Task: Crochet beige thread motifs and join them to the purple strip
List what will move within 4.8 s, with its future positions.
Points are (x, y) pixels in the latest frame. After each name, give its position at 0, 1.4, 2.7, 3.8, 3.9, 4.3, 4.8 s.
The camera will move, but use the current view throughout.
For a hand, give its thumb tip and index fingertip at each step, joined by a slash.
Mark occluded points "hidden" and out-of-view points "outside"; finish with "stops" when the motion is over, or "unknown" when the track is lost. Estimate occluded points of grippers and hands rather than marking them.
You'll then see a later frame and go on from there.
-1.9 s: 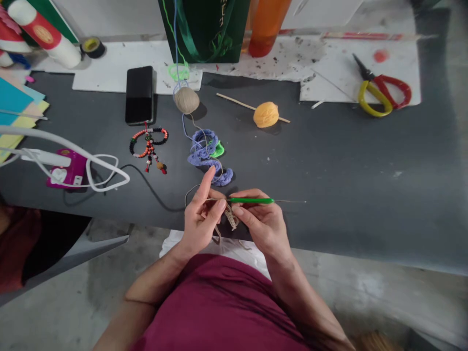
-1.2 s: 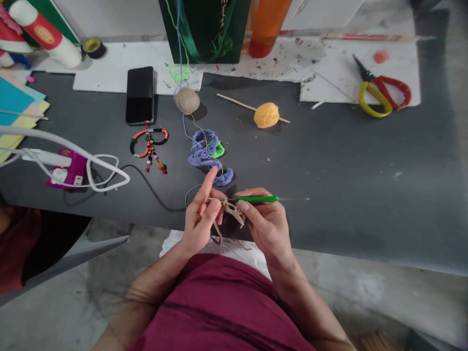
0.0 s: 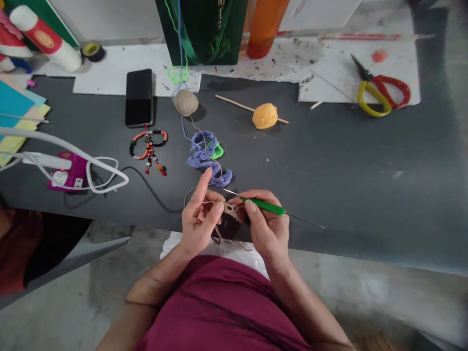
green-handled crochet hook: (265, 206) (267, 205) (270, 206) (272, 204) (273, 204) (277, 203) (274, 206)
left hand: (222, 204)/(211, 168) (226, 201)/(214, 163) (138, 191)/(131, 173) (161, 206)/(186, 168) unknown
right hand: (241, 202)/(239, 198) (232, 203)/(239, 199) (237, 205)/(247, 199) (239, 205)/(247, 199) (241, 203)/(249, 198) (238, 202)/(248, 200) (234, 202)/(244, 201)

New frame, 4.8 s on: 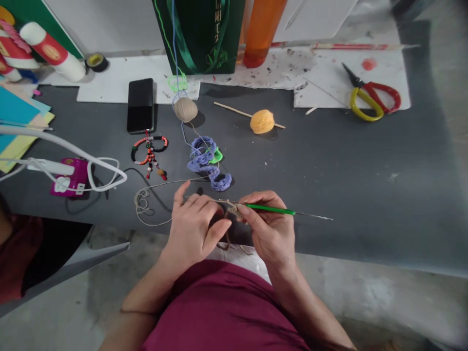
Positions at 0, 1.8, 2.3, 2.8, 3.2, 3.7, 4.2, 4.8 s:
green-handled crochet hook: (273, 210) hidden (299, 234) (301, 205) (295, 212) stops
beige crochet motif with thread: (234, 211) (235, 211) (231, 214) (233, 214) (234, 218) stops
left hand: (232, 219)/(228, 219) (230, 207)/(227, 179) (231, 205)/(230, 182) (233, 205)/(235, 193) stops

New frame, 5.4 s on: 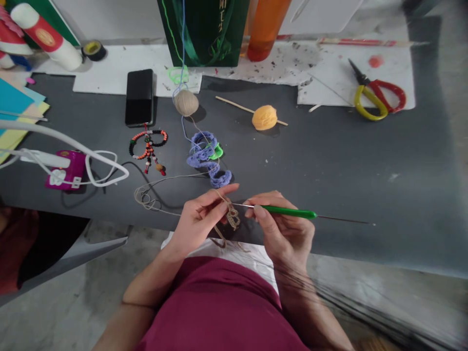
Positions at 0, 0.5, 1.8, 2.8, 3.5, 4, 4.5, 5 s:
green-handled crochet hook: (289, 212) (293, 210) (288, 213) (267, 212) (280, 212) (289, 221) (284, 231) (275, 209)
left hand: (233, 201)/(238, 186) (233, 201)/(237, 184) (233, 202)/(237, 186) (227, 199)/(229, 176) (228, 203)/(229, 179) (227, 202)/(227, 179) (226, 200)/(224, 179) (234, 208)/(228, 177)
right hand: (253, 206)/(247, 205) (257, 208)/(257, 201) (251, 208)/(248, 208) (240, 217)/(235, 214) (254, 213)/(249, 211) (254, 214)/(251, 212) (245, 216)/(239, 214) (245, 208)/(240, 207)

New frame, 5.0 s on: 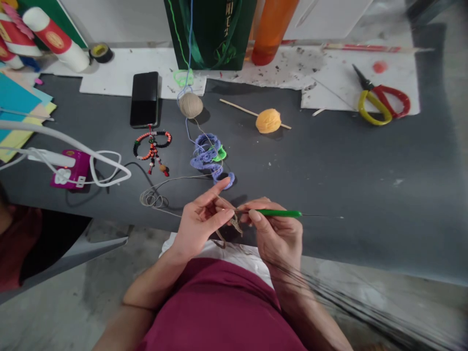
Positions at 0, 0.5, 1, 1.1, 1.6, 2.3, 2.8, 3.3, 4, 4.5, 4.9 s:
green-handled crochet hook: (279, 213) (271, 213) (274, 220) (271, 221) (264, 243) (293, 214) (277, 206) (276, 225) (297, 219) (276, 210) (277, 207)
beige crochet motif with thread: (235, 222) (241, 221) (234, 223) (234, 223) (232, 226) (227, 228) (234, 216) (233, 228) (228, 235) (237, 221) (242, 216)
left hand: (238, 210)/(232, 179) (243, 218)/(228, 171) (243, 215)/(222, 168) (242, 217)/(222, 169) (239, 210)/(222, 169) (236, 211)/(230, 178) (244, 222)/(230, 176) (240, 212)/(224, 173) (239, 219)/(233, 184) (245, 222)/(231, 180) (252, 224)/(230, 172)
right hand: (248, 210)/(244, 209) (244, 212)/(241, 209) (240, 213)/(239, 209) (240, 214)/(238, 209) (237, 218)/(234, 214) (264, 210)/(263, 210) (251, 204)/(249, 203) (242, 214)/(240, 211) (266, 213)/(263, 212) (250, 209)/(249, 207) (250, 203)/(248, 203)

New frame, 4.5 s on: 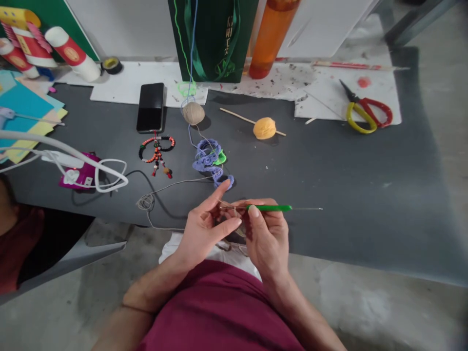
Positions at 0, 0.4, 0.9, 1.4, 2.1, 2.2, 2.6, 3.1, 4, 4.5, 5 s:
green-handled crochet hook: (272, 208) (274, 205) (273, 201) (277, 197) (281, 229) (268, 235) (271, 241) (284, 234) (290, 226) (287, 232) (268, 235)
beige crochet motif with thread: (237, 218) (242, 214) (247, 216) (249, 219) (234, 217) (230, 216) (237, 223) (236, 219) (233, 221) (234, 221) (235, 217)
left hand: (244, 219)/(231, 181) (250, 222)/(230, 174) (247, 223)/(230, 174) (240, 218)/(229, 174) (237, 217)/(227, 177) (237, 216)/(224, 175) (241, 218)/(232, 177) (238, 212)/(222, 171) (233, 214)/(220, 172) (232, 216)/(221, 174) (231, 215)/(229, 187)
right hand: (249, 207)/(247, 205) (248, 202)/(247, 202) (250, 204)/(251, 200) (257, 202)/(254, 203) (249, 218)/(241, 218) (246, 218)/(234, 220) (241, 222)/(238, 219) (249, 220)/(248, 215) (257, 220)/(255, 217) (251, 222)/(248, 219) (245, 218)/(234, 215)

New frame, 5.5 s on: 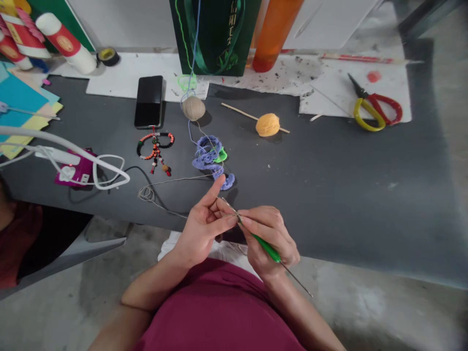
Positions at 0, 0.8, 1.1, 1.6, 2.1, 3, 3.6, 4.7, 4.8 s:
green-handled crochet hook: (268, 249) (295, 219) (295, 218) (292, 226) (290, 224) (294, 226) (294, 235) (261, 270) (260, 270)
left hand: (242, 219)/(227, 175) (233, 211)/(221, 172) (233, 213)/(222, 173) (232, 213)/(224, 173) (234, 213)/(225, 178) (233, 211)/(226, 177) (229, 217)/(227, 187) (236, 223)/(201, 180) (235, 222)/(203, 180)
right hand: (241, 223)/(239, 222) (261, 213)/(255, 210) (263, 213)/(257, 211) (254, 219)/(252, 216) (253, 217)/(248, 212) (256, 220)/(255, 216) (252, 223)/(250, 218) (242, 241)/(231, 238) (244, 242)/(233, 237)

